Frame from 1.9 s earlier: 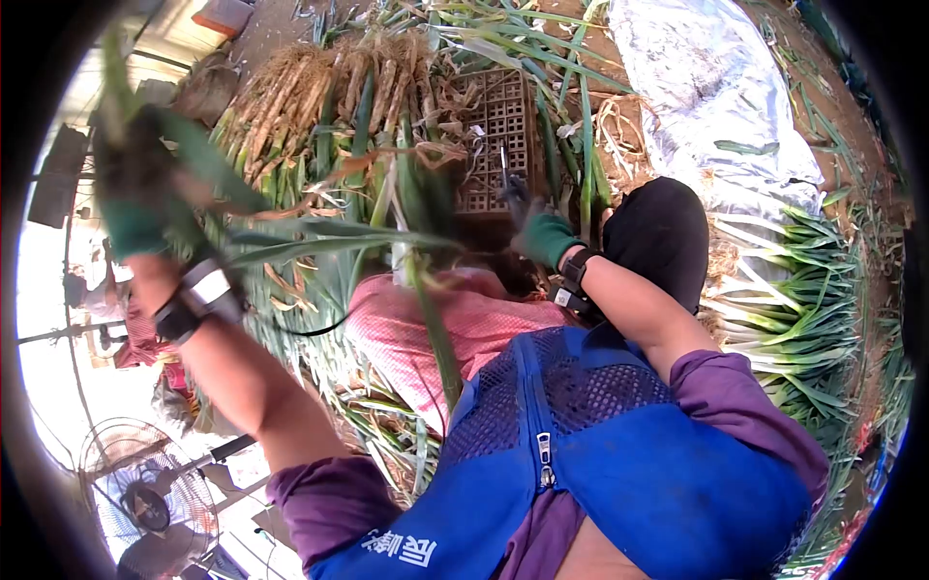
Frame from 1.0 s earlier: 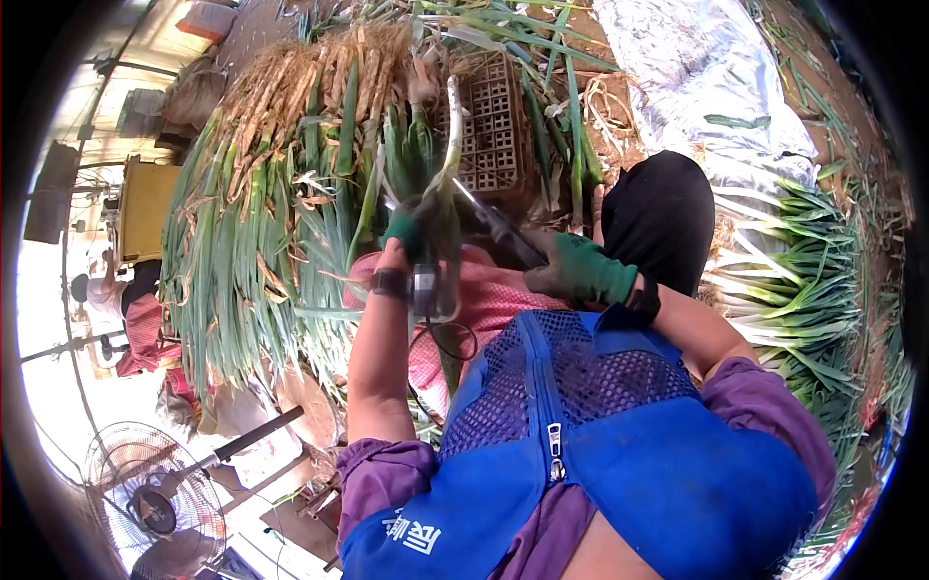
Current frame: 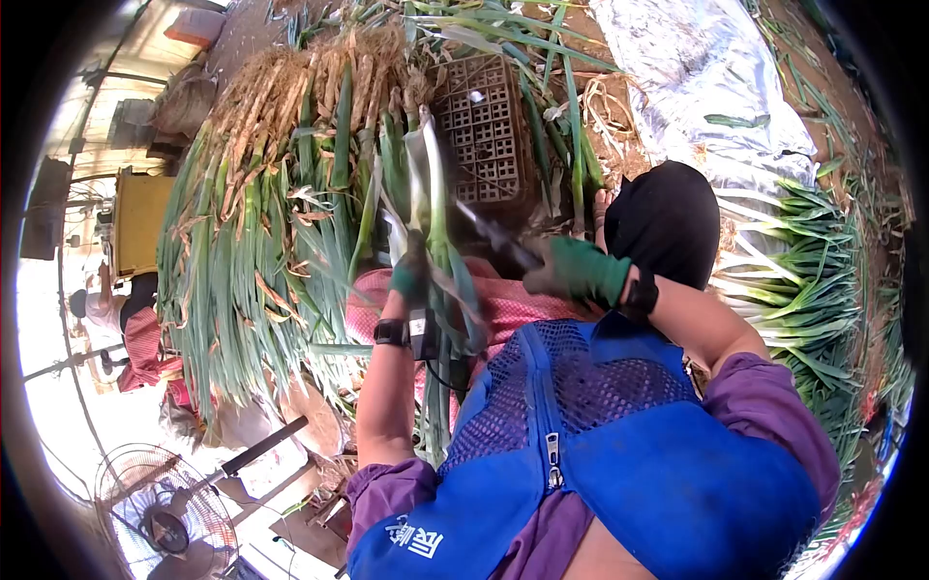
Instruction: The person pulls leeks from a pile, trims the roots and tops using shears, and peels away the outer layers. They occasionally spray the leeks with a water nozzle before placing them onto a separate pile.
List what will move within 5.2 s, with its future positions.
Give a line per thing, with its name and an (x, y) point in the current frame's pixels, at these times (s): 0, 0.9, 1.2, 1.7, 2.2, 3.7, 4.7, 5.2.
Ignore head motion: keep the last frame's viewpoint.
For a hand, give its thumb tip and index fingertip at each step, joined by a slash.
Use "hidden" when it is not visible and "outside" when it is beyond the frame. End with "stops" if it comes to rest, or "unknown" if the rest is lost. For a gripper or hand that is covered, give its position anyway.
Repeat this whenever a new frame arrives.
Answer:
spray nozzle gun: (498, 238) (481, 178) (479, 160) (480, 153) (480, 156) (519, 122) (499, 227) (490, 219)
slender leek: (438, 217) (466, 249) (494, 199) stops
thick leek: hidden hidden hidden (389, 142) (435, 146) (220, 72) (442, 183) (441, 185)
left hand: (417, 227)/(433, 250) (456, 273)/(459, 288) (402, 172)/(389, 169) (393, 159)/(380, 156) (434, 179)/(418, 164) (235, 51)/(224, 31) (449, 200)/(447, 202) (447, 204)/(434, 199)
right hand: (530, 281)/(537, 265) (507, 208)/(515, 201) (504, 193)/(517, 178) (499, 188)/(520, 169) (505, 190)/(521, 174) (534, 174)/(549, 164) (525, 268)/(539, 255) (513, 261)/(530, 247)

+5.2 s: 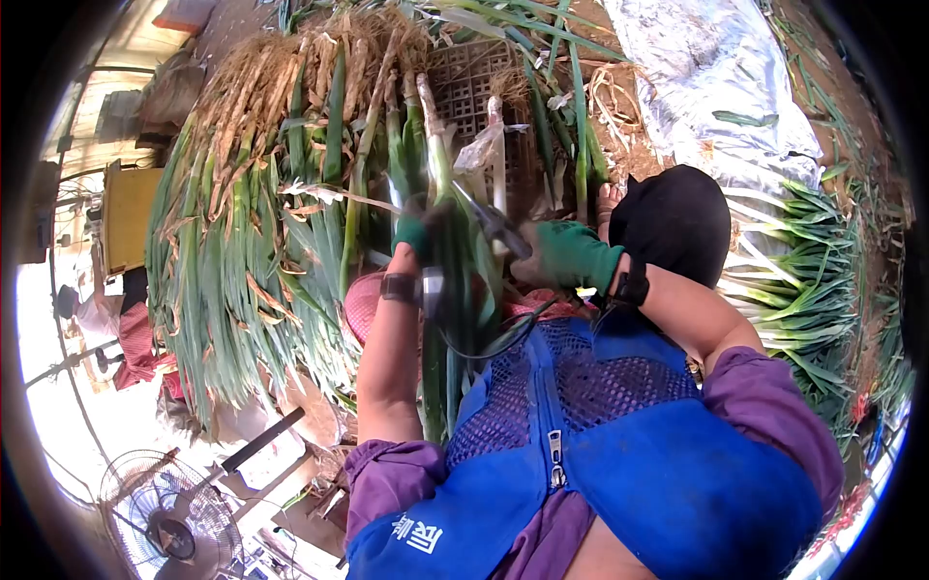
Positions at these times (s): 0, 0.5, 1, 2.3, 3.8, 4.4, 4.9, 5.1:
spray nozzle gun: (496, 226) (501, 244) (496, 239) (498, 227) (485, 137) (489, 172) (497, 169) (500, 166)
thick leek: (441, 181) (436, 177) (437, 177) (424, 185) (452, 199) (440, 201) stops
left hand: (448, 202)/(434, 196) (444, 200)/(430, 198) (439, 196)/(436, 197) (442, 209)/(444, 207) (446, 256)/(453, 245) (412, 182)/(393, 178) (418, 163)/(401, 160) (420, 161)/(384, 155)
right hand: (521, 273)/(538, 256) (530, 288)/(542, 270) (522, 281)/(538, 268) (522, 265)/(538, 255) (486, 165)/(504, 170) (503, 206)/(524, 208) stops

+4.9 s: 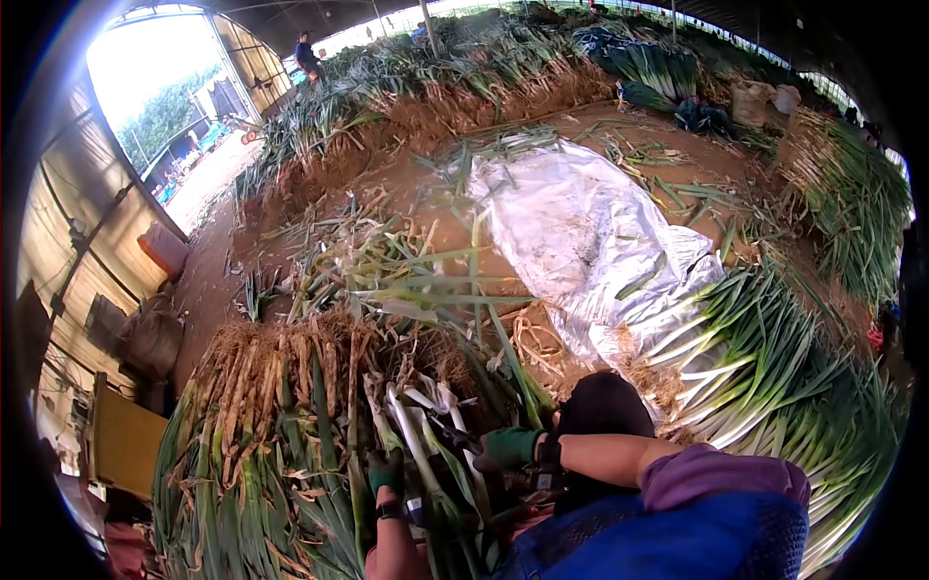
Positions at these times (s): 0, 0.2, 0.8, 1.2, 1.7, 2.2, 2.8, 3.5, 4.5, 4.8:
spray nozzle gun: (462, 441) (463, 437) (462, 440) (461, 437) (467, 468) (453, 458) (456, 464) (419, 403) (452, 430) (451, 420)
large leek: hidden hidden (399, 459) (418, 439) (414, 445) (410, 442) (409, 448) (427, 457) (397, 406) (397, 406)
left hand: (400, 448)/(385, 446) (400, 445)/(369, 444) (405, 449)/(391, 449) (419, 480)/(419, 459) (408, 456)/(412, 458) (420, 465)/(415, 457) (416, 464)/(395, 457) (426, 461)/(439, 462) (390, 452)/(367, 436) (406, 428)/(392, 431)
right hand: (476, 465)/(494, 462) (479, 462)/(495, 460) (480, 464)/(496, 462) (477, 461)/(491, 455) (490, 495)/(503, 481) (474, 480)/(487, 469) (481, 485)/(493, 475) (435, 422)/(448, 417) (470, 452)/(489, 440) (465, 444)/(483, 428)

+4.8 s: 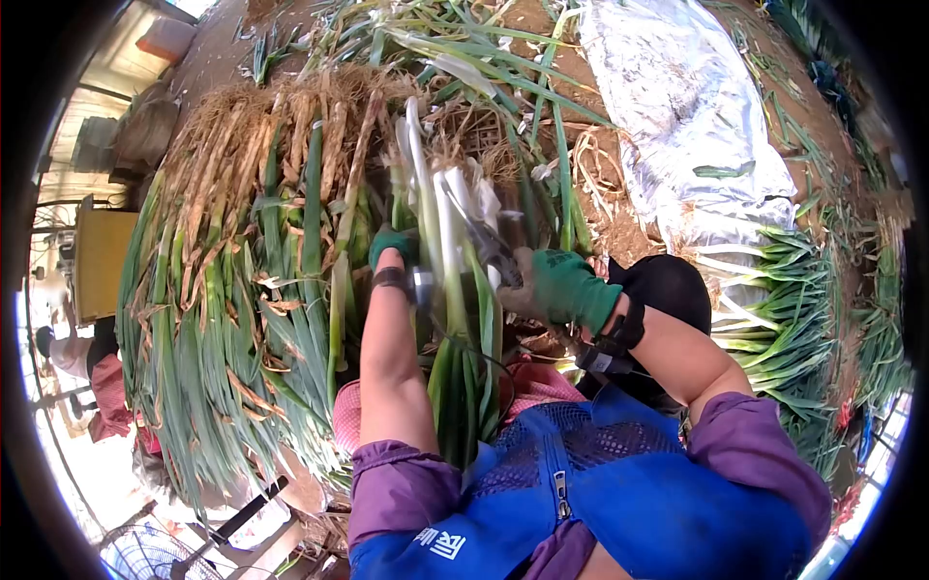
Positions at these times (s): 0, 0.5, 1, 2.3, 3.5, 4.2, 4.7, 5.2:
spray nozzle gun: (492, 249) (475, 296) (433, 230) (492, 277) (496, 299) (459, 347) (438, 269) (434, 211)
short leek: (402, 225) (398, 241) (416, 254) (413, 265) stops
thin leek: (347, 217) (347, 217) (347, 217) (387, 249) (388, 265) (387, 274) (391, 268) (394, 277)
left hand: (418, 229)/(398, 227) (402, 253)/(416, 263) (416, 268)/(413, 278) (385, 283)/(366, 275) (398, 281)/(371, 284) (386, 297)/(380, 292) (375, 285)/(354, 279) (405, 292)/(401, 289)
right hand: (505, 293)/(531, 271) (500, 335)/(516, 316) (456, 261)/(468, 256) (515, 319)/(532, 296) (518, 347)/(531, 332) (492, 390)/(507, 372) (451, 297)/(470, 298) (467, 264)/(466, 254)

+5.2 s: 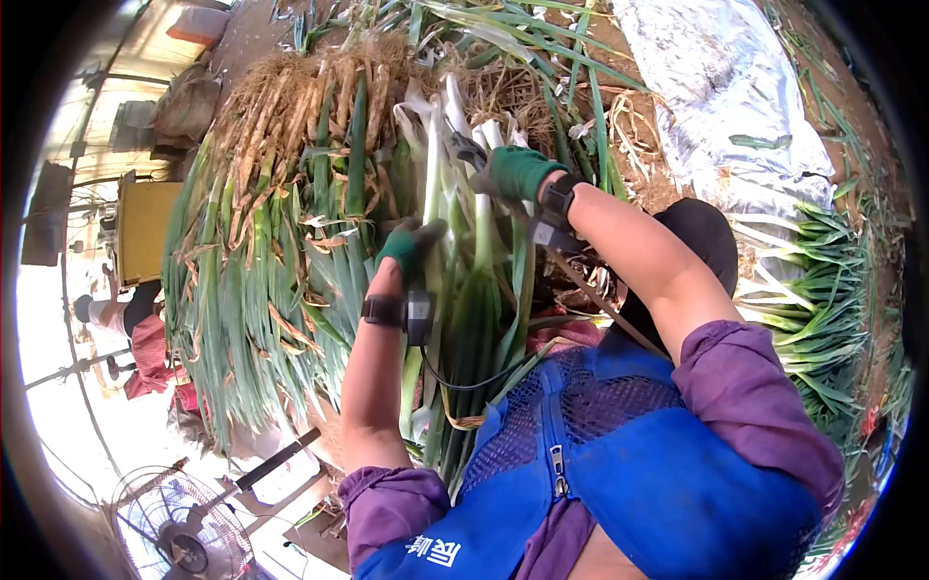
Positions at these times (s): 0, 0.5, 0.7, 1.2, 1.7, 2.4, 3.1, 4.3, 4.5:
spray nozzle gun: (469, 151) (483, 275) (541, 177) hidden hidden hidden hidden hidden hidden
slender leek: (528, 246) (528, 246) (528, 246) (529, 219) (581, 313) hidden hidden hidden hidden
thick leek: (483, 239) (483, 239) (483, 239) (487, 208) (459, 261) (396, 297) (376, 312) (466, 274) (467, 262)
large leek: (457, 123) (457, 123) (457, 123) (471, 193) (461, 235) (395, 339) (369, 379) (462, 302) (460, 300)
thin leek: (431, 210) (399, 222) (410, 231) (436, 204) (431, 253) hidden hidden hidden hidden
pale leek peels: hidden hidden hidden hidden hidden (419, 150) (382, 174) (445, 162) outside
left hand: (441, 224)/(438, 224) (409, 258)/(411, 247) (421, 243)/(422, 244) (494, 226)/(494, 226) (460, 260)/(462, 251) (448, 324)/(398, 243) (402, 344)/(406, 303) (483, 311)/(476, 276) (490, 308)/(478, 279)
right hand: (499, 199)/(499, 192) (519, 304)/(534, 292) (547, 216)/(566, 208) (523, 249)/(520, 253) (520, 170)/(511, 185) (349, 282)/(333, 240) (410, 265)/(386, 242) (489, 127)/(497, 109) (543, 9)/(537, 2)

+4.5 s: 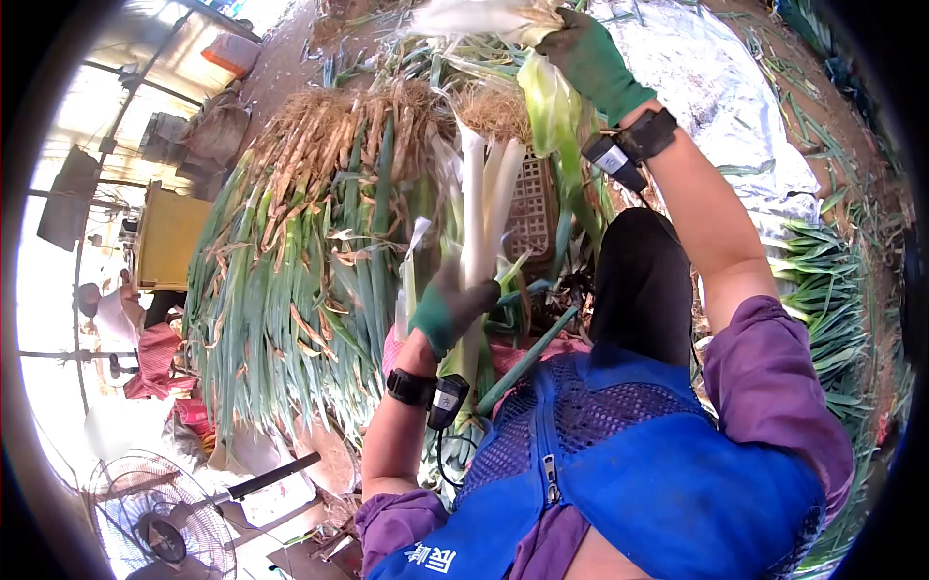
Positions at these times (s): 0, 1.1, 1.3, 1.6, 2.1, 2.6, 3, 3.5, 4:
thick leek: (476, 254) (283, 369) (229, 408) (199, 428) (193, 389) (542, 242) (723, 113) (809, 279) (777, 260)
large leek: (472, 239) (277, 391) (226, 430) (197, 448) (188, 402) (531, 236) (714, 104) (814, 285) (778, 274)
pale leek peels: (515, 29) (418, 372) (409, 384) (440, 366) (378, 166) hidden hidden hidden hidden
left hand: (494, 285)/(485, 266) (248, 358)/(273, 305) (171, 381)/(188, 340) (110, 406)/(117, 395) (160, 320)/(167, 305) (540, 296)/(544, 281) (651, 195)/(661, 113) (555, 240)/(553, 219) (606, 259)/(607, 228)
right hand: (532, 58)/(528, 53) (420, 371)/(419, 370) (431, 408)/(430, 399) (432, 345)/(441, 339) (325, 160)/(293, 131) (553, 258)/(538, 240) (814, 206)/(815, 191) (790, 283)/(790, 284) (711, 225)/(699, 205)

